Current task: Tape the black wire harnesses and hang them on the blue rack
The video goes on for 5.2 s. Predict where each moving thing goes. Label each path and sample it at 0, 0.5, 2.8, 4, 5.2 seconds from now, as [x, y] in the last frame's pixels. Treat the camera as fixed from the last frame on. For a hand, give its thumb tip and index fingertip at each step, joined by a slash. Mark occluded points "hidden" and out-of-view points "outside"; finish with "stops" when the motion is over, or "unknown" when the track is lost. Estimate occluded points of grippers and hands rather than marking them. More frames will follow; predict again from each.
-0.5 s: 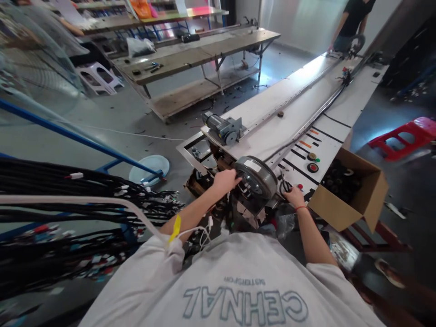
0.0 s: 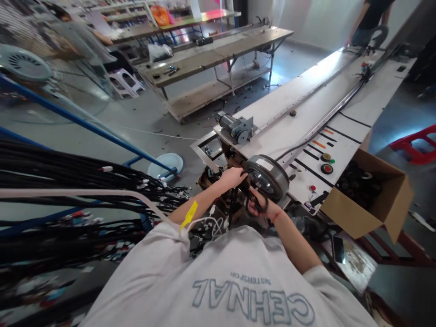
black wire harness: [294, 150] [288, 150] [260, 178] hidden hidden
left hand: [247, 176]/[244, 177] [242, 177]/[244, 172] [252, 183]/[251, 196] unknown

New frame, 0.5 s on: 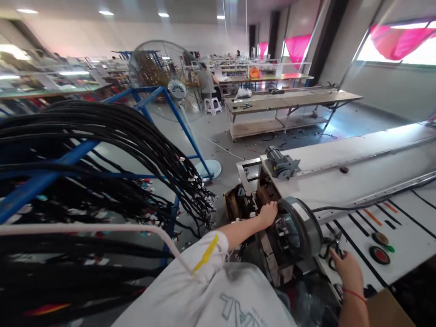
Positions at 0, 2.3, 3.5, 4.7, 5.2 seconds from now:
black wire harness: [334, 209] [292, 223] hidden hidden hidden
left hand: [272, 212]/[275, 208] [281, 224]/[273, 238] unknown
right hand: [332, 247]/[338, 256] [346, 193]/[352, 203] unknown

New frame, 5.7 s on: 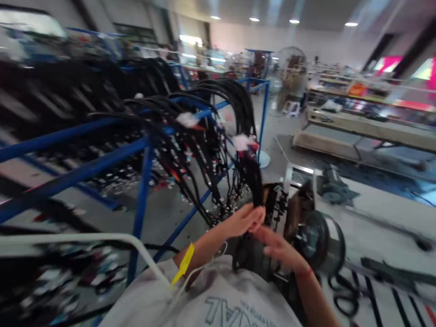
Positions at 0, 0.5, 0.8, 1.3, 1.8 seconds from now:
black wire harness: [257, 198] [345, 263] [310, 254] [285, 224] [299, 229]
left hand: [260, 205]/[256, 217] [327, 269]/[318, 277] [285, 241]/[273, 242] [267, 207]/[258, 212] [300, 227]/[294, 228]
right hand: [266, 254]/[256, 236] [367, 248]/[353, 254] [363, 268]/[355, 267] [308, 230]/[304, 230] [304, 230]/[310, 230]

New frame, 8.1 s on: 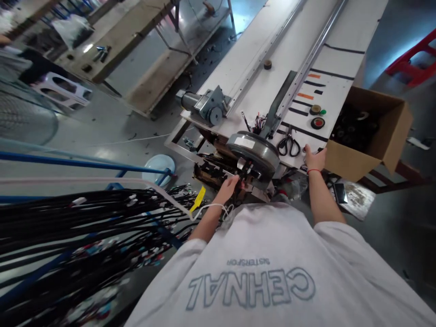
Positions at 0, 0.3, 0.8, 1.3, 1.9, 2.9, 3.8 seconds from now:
black wire harness: [243, 174] [243, 175] [241, 179] [242, 179] [242, 180] [244, 177] [239, 186]
left hand: [238, 177]/[241, 184] [241, 178]/[239, 186] [236, 184]/[239, 191] [237, 185]/[239, 191] [237, 186]/[238, 193] [237, 184]/[238, 192] [242, 197]/[238, 201]

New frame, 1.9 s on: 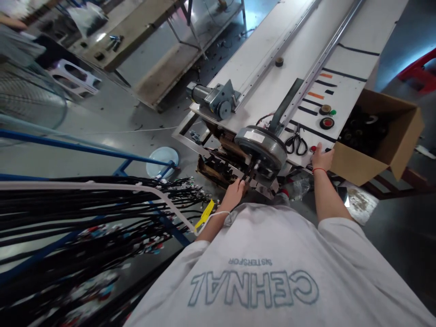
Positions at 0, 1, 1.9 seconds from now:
left hand: [242, 181]/[243, 187] [243, 178]/[243, 186] [247, 192]/[242, 195]

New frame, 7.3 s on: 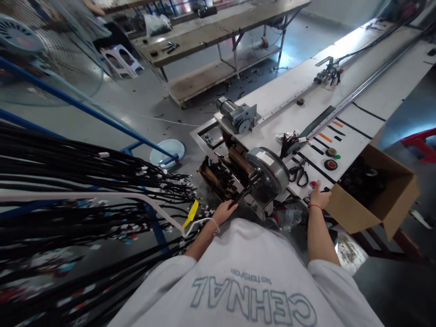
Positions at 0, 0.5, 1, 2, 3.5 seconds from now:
black wire harness: [243, 194] [241, 195] [247, 189] [238, 194] [252, 185]
left hand: [237, 205]/[235, 208] [235, 203]/[234, 207] [241, 192]/[241, 197] [234, 208]/[231, 209] [248, 192]/[245, 190]

